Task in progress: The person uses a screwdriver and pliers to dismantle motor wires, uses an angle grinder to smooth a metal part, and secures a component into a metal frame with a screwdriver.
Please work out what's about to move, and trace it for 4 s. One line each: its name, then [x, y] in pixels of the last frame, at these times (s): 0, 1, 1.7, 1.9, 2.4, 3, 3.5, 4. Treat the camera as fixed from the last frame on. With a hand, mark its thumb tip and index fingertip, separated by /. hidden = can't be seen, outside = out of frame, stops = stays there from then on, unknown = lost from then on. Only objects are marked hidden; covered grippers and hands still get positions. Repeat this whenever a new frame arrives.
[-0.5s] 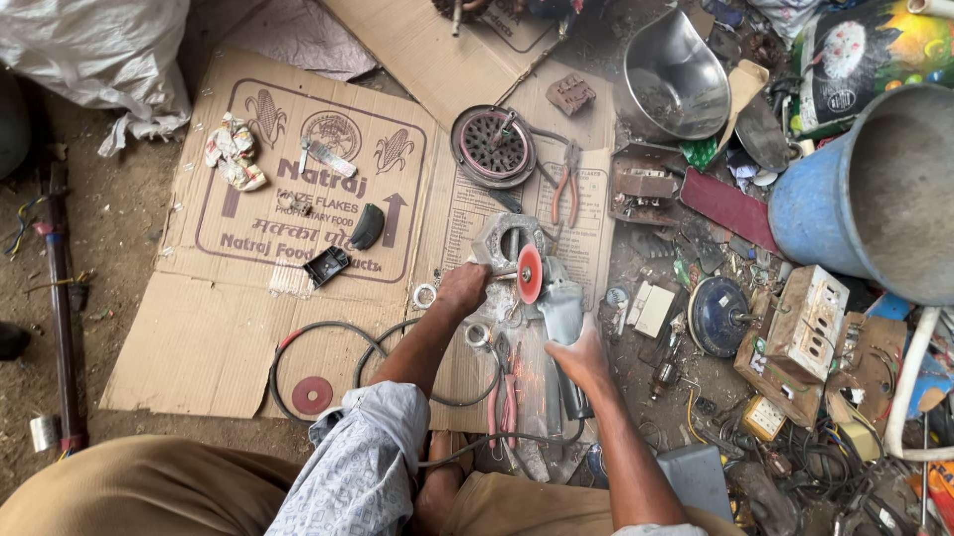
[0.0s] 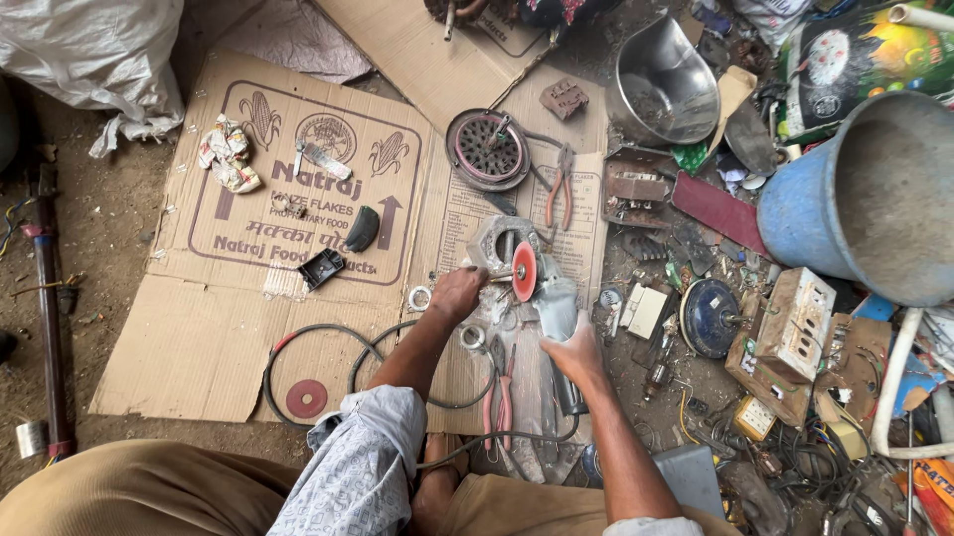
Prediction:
angle grinder with red disc: [553, 310] [704, 417] [770, 444] [763, 443] [749, 451] [528, 257] [236, 293] [254, 294]
left hand: [474, 287]/[482, 279] [528, 341]/[546, 307] outside [636, 535]/[676, 523] [666, 515]/[657, 428] [456, 336]/[448, 249] [250, 364]/[204, 320] [255, 364]/[208, 317]
right hand: [542, 342]/[569, 320] [671, 432]/[641, 424] [693, 425]/[660, 416] [688, 429]/[655, 419] [671, 457]/[674, 411] [654, 447]/[672, 397] [618, 426]/[634, 387] [593, 416]/[611, 379]

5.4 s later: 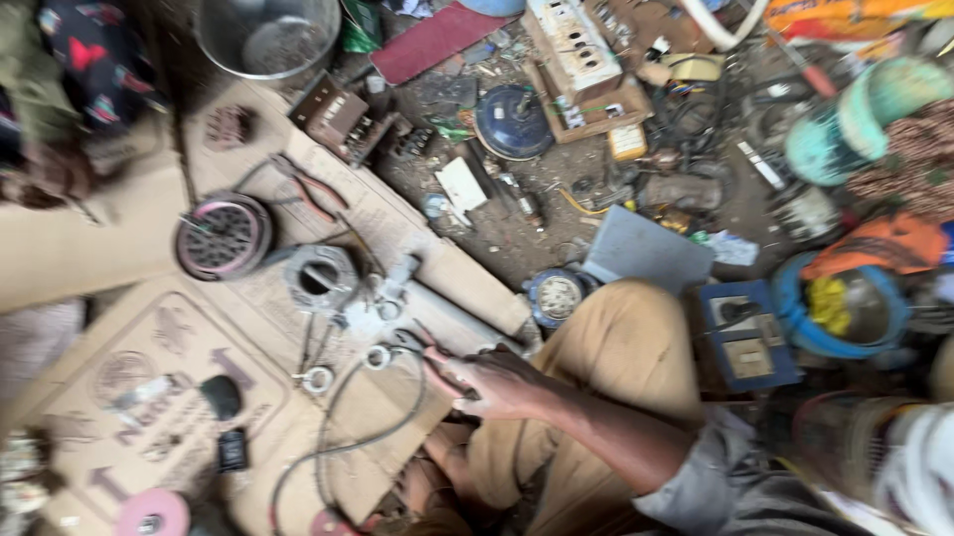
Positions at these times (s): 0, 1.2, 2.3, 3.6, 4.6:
round perforated motor rotor with shaft: [224, 237] [224, 237] [276, 293] [413, 426] [420, 427]
right hand: [461, 401]/[438, 355] [387, 253]/[380, 240] [161, 304]/[166, 297] [395, 446]/[389, 428] [384, 473]/[387, 440]

